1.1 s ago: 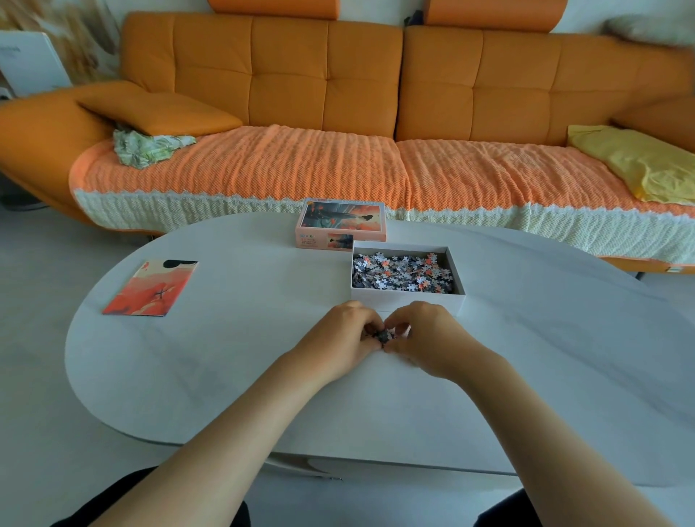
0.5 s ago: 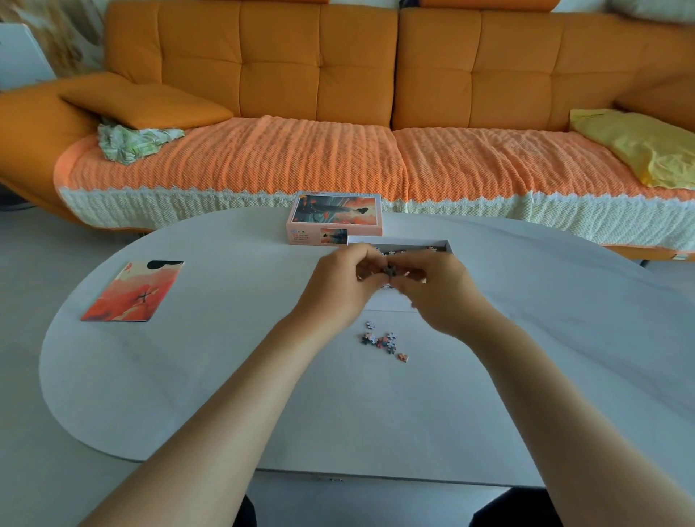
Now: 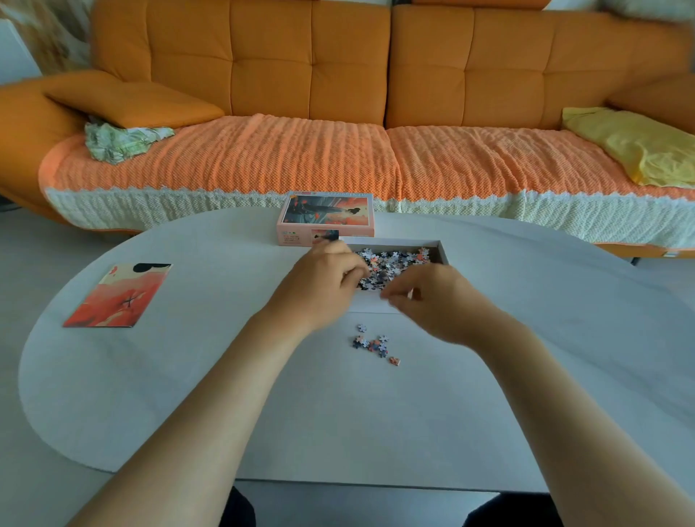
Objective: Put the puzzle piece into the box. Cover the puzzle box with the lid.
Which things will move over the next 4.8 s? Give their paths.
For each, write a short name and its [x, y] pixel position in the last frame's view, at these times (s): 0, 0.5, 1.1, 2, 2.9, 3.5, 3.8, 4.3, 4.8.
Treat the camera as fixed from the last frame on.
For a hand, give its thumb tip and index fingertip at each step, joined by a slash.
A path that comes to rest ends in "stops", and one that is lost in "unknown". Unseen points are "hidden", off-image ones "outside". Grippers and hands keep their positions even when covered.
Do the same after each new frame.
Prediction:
small bunch of puzzle pieces: [374, 344] [377, 345] [368, 344] [378, 267] hidden hidden hidden hidden hidden
left hand: [358, 267]/[367, 270] [364, 341]/[376, 332] [367, 351]/[368, 337] [375, 271]/[381, 262] [360, 351]/[368, 341] [362, 273]/[365, 268] [378, 286]/[374, 262] [352, 287]/[349, 240] [175, 314]/[147, 286]
right hand: [391, 297]/[379, 295] [384, 351]/[381, 336] [373, 349]/[373, 342] [383, 268]/[378, 262] [385, 314]/[385, 315] [381, 292]/[382, 267] [388, 291]/[388, 268] [357, 286]/[356, 260] [204, 332]/[202, 297]

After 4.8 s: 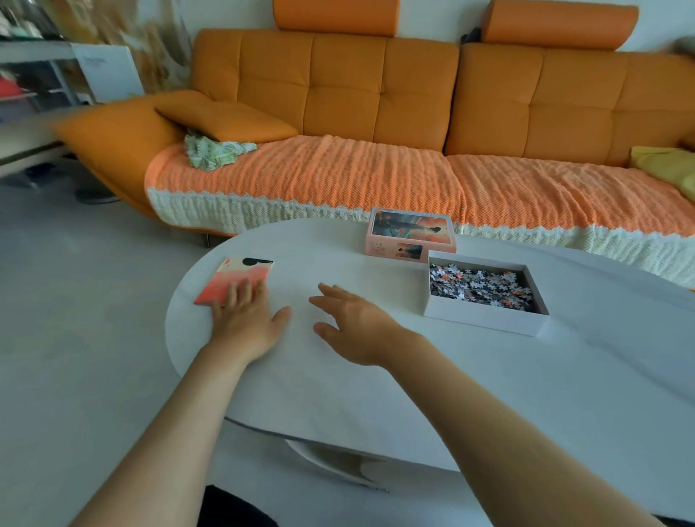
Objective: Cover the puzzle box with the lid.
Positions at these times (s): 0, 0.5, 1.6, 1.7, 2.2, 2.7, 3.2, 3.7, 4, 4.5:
red picture card: [236, 280] [298, 306] [475, 272] [477, 278] [472, 284] [472, 284] [472, 284] hidden hidden hidden
pink illustrated puzzle box lid: [410, 234] [410, 234] [410, 234] [410, 234] [410, 234] [410, 230] [468, 239] [484, 275] stops
left hand: [285, 304]/[259, 277] [301, 325]/[299, 307] [463, 286]/[467, 271] [471, 294]/[472, 285] [437, 252]/[433, 234] [397, 236]/[375, 216] [432, 246]/[432, 213] [450, 293]/[453, 255] [446, 300]/[448, 259] [464, 288]/[449, 263]
right hand: [318, 321]/[313, 291] [317, 322]/[311, 292] [510, 286]/[489, 271] [509, 290]/[490, 280] [468, 267]/[464, 249] [435, 240]/[437, 235] [518, 261]/[522, 222] [534, 308]/[543, 260] [534, 313]/[542, 270] [525, 307]/[536, 276]

